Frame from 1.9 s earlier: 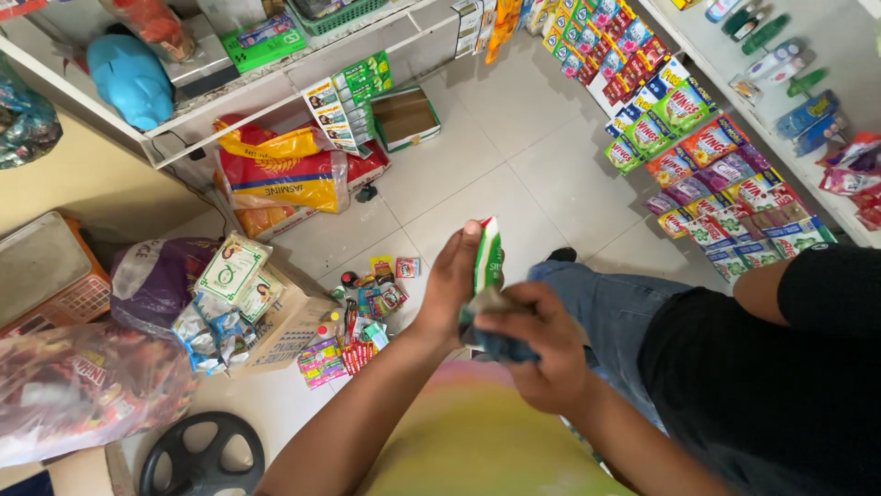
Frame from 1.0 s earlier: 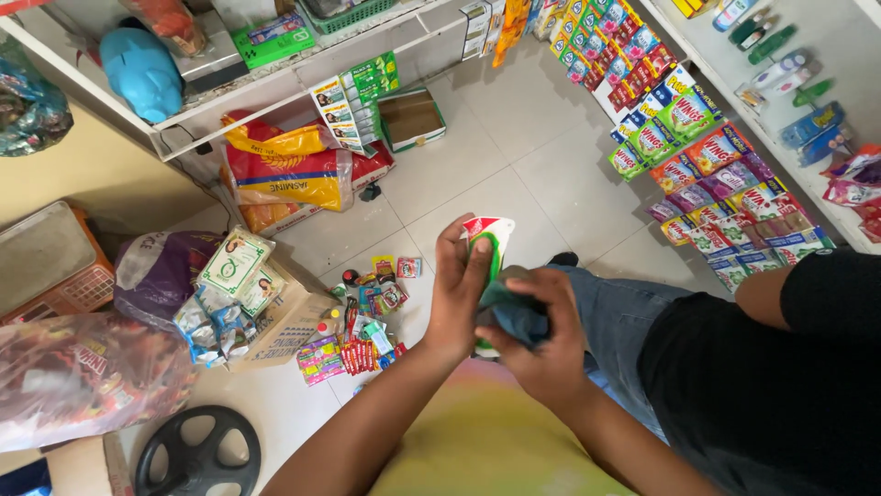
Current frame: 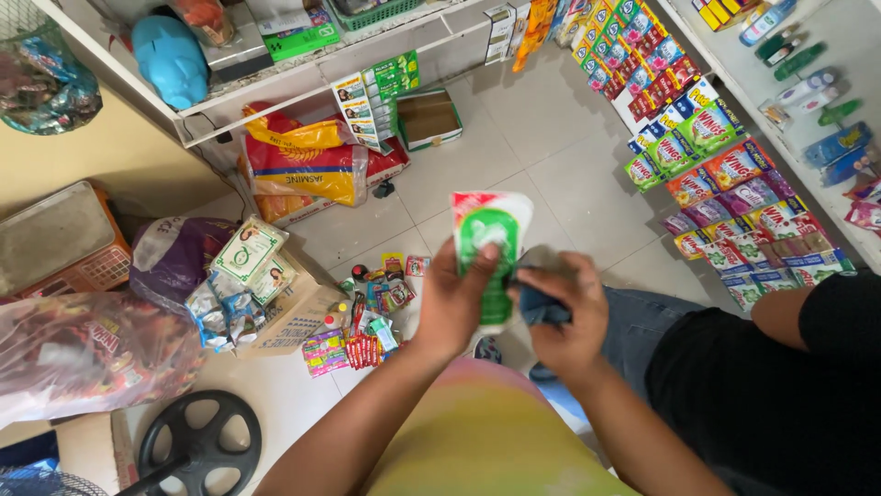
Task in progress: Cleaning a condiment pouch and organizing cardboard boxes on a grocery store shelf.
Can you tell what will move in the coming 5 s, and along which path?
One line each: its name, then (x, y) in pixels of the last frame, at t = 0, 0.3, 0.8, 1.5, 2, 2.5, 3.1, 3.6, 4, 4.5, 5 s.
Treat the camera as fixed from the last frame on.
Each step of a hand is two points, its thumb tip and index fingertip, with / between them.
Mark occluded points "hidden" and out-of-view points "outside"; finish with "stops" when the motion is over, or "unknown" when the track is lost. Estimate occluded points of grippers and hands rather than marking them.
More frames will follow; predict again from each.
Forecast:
green and white vinegar pouch: (490, 259) (502, 278) (431, 257) (463, 171) (492, 157) (507, 138) (514, 156) (500, 151) (501, 147) (514, 166) (515, 160)
blue-gray cleaning cloth: (541, 292) (575, 241) (490, 261) (523, 105) (518, 91) (534, 60) (527, 104) (517, 115) (516, 124) (535, 107) (536, 104)
left hand: (495, 247)/(499, 245) (514, 267)/(510, 248) (438, 251)/(438, 234) (462, 178)/(464, 132) (502, 173)/(488, 121) (507, 158)/(515, 94) (518, 158)/(538, 131) (503, 166)/(524, 117) (498, 168)/(523, 108) (517, 178)/(542, 135) (519, 178)/(542, 126)
right hand: (529, 297)/(529, 278) (544, 238)/(565, 218) (481, 276)/(476, 247) (505, 121)/(523, 60) (516, 101)/(497, 59) (551, 78)/(522, 21) (520, 116)/(509, 68) (515, 127)/(500, 77) (521, 134)/(497, 89) (535, 118)/(528, 64) (538, 115)/(524, 63)

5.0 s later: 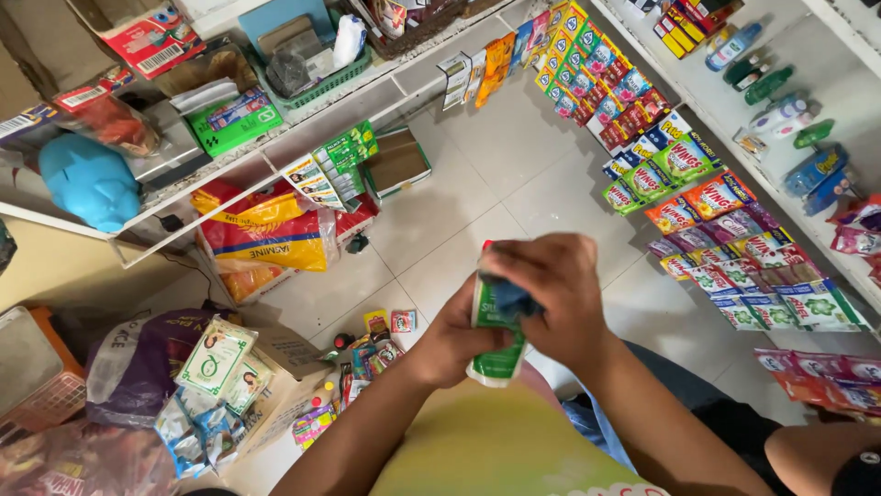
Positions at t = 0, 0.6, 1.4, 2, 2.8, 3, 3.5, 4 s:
green and white vinegar pouch: (494, 320) (489, 297) (480, 252) (499, 282) (490, 280) (488, 257) (500, 287) (497, 251)
blue-gray cleaning cloth: (511, 293) (504, 282) (493, 315) (522, 259) (513, 285) (494, 337) (522, 273) (500, 333)
left hand: (502, 342)/(518, 276) (457, 247)/(514, 252) (439, 219)/(493, 221) (471, 240)/(510, 223) (464, 236)/(503, 233) (454, 228)/(495, 228) (478, 243)/(512, 235) (459, 226)/(510, 226)
right hand: (514, 296)/(491, 258) (517, 290)/(493, 249) (507, 317)/(474, 281) (539, 269)/(518, 223) (525, 287)/(503, 250) (508, 333)/(473, 306) (532, 276)/(514, 236) (467, 342)/(490, 284)

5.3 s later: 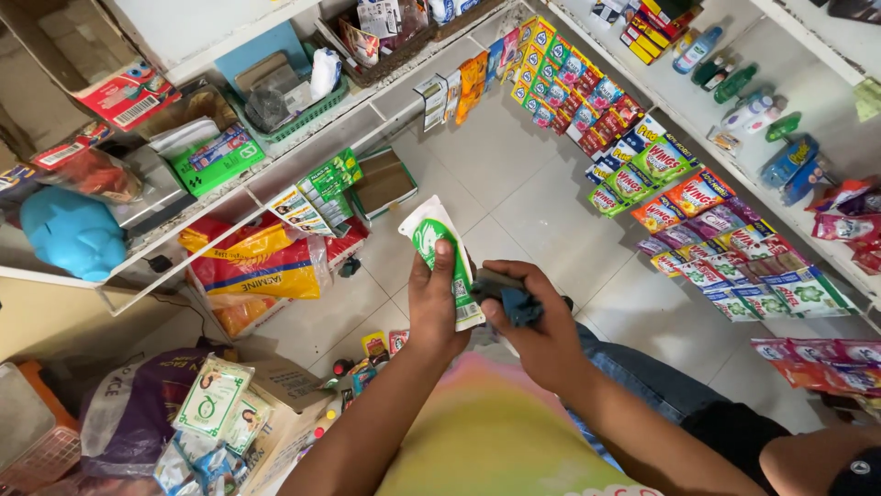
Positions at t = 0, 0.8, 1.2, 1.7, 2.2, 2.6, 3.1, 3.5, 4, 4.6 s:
green and white vinegar pouch: (443, 262) (446, 257) (443, 256) (367, 240) (461, 284) (444, 248) (475, 275) (439, 248) (440, 251) (497, 299)
blue-gray cleaning cloth: (512, 298) (505, 292) (502, 290) (418, 287) (488, 257) (498, 288) (530, 246) (503, 303) (528, 286) (537, 254)
left hand: (441, 244)/(450, 244) (446, 246)/(450, 235) (445, 249)/(446, 237) (360, 240)/(375, 221) (446, 256)/(464, 246) (426, 229)/(443, 222) (471, 249)/(473, 247) (429, 225)/(438, 223) (421, 224)/(437, 220) (493, 273)/(500, 278)
right hand: (486, 309)/(490, 271) (480, 298)/(491, 259) (477, 297)/(485, 257) (429, 299)/(401, 251) (474, 265)/(477, 224) (477, 294)/(484, 256) (502, 250)/(520, 215) (503, 315)/(484, 279) (507, 293)/(507, 259) (532, 252)/(529, 218)

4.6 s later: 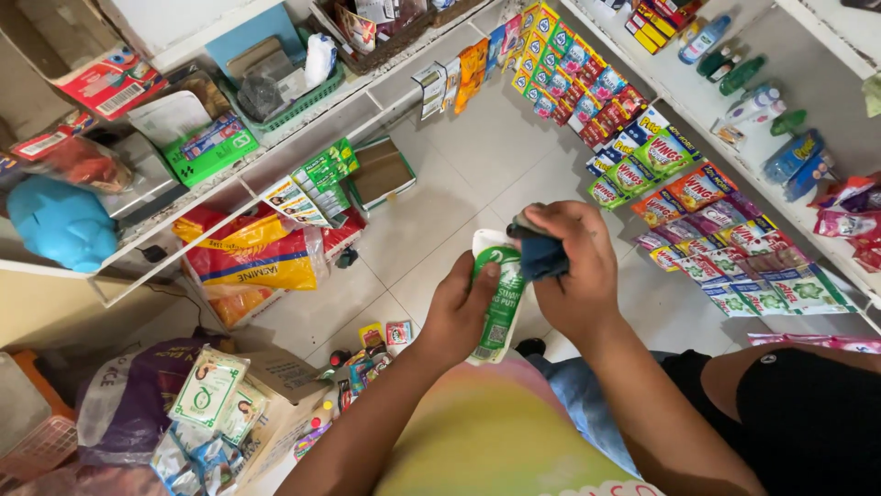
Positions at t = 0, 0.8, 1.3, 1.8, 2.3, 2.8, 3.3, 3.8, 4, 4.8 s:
green and white vinegar pouch: (497, 295) (490, 298) (487, 291) (486, 296) (501, 304) (505, 305) (489, 315) (495, 316) (486, 300) (468, 261)
blue-gray cleaning cloth: (540, 251) (527, 279) (525, 279) (522, 286) (522, 283) (536, 280) (508, 298) (523, 280) (589, 228) (463, 324)
left hand: (493, 268)/(500, 274) (493, 279)/(494, 262) (489, 278)/(487, 256) (502, 294)/(497, 249) (510, 317)/(507, 249) (508, 321)/(520, 273) (497, 321)/(511, 269) (500, 325)/(512, 273) (466, 265)/(498, 247) (415, 238)/(486, 223)
right hand: (535, 248)/(532, 214) (536, 276)/(512, 245) (523, 273)/(507, 245) (517, 278)/(507, 249) (510, 274)/(512, 244) (516, 269)/(516, 234) (498, 289)/(476, 254) (509, 265)/(498, 233) (565, 222)/(570, 181) (489, 328)/(457, 292)

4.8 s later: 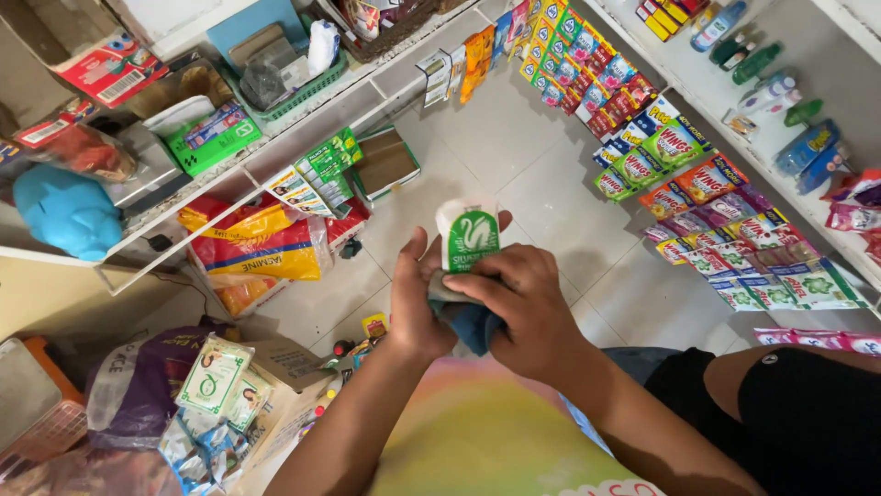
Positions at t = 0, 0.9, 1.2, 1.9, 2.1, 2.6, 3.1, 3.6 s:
green and white vinegar pouch: (468, 251) (454, 249) (464, 260) (478, 238) (511, 297) (470, 253) (449, 246) (361, 226)
blue-gray cleaning cloth: (463, 314) (474, 313) (492, 313) (506, 322) (531, 266) (499, 324) (480, 325) (460, 197)
left hand: (414, 227)/(486, 212) (423, 215)/(461, 191) (425, 222)/(474, 196) (428, 194)/(487, 165) (482, 239)/(536, 239) (426, 209)/(489, 193) (401, 207)/(460, 187) (312, 197)/(344, 176)
right hand: (489, 318)/(456, 282) (494, 313)/(460, 281) (502, 304)/(471, 279) (508, 312)/(485, 290) (535, 262)/(528, 232) (504, 311)/(475, 296) (479, 320)/(460, 289) (449, 203)/(434, 168)

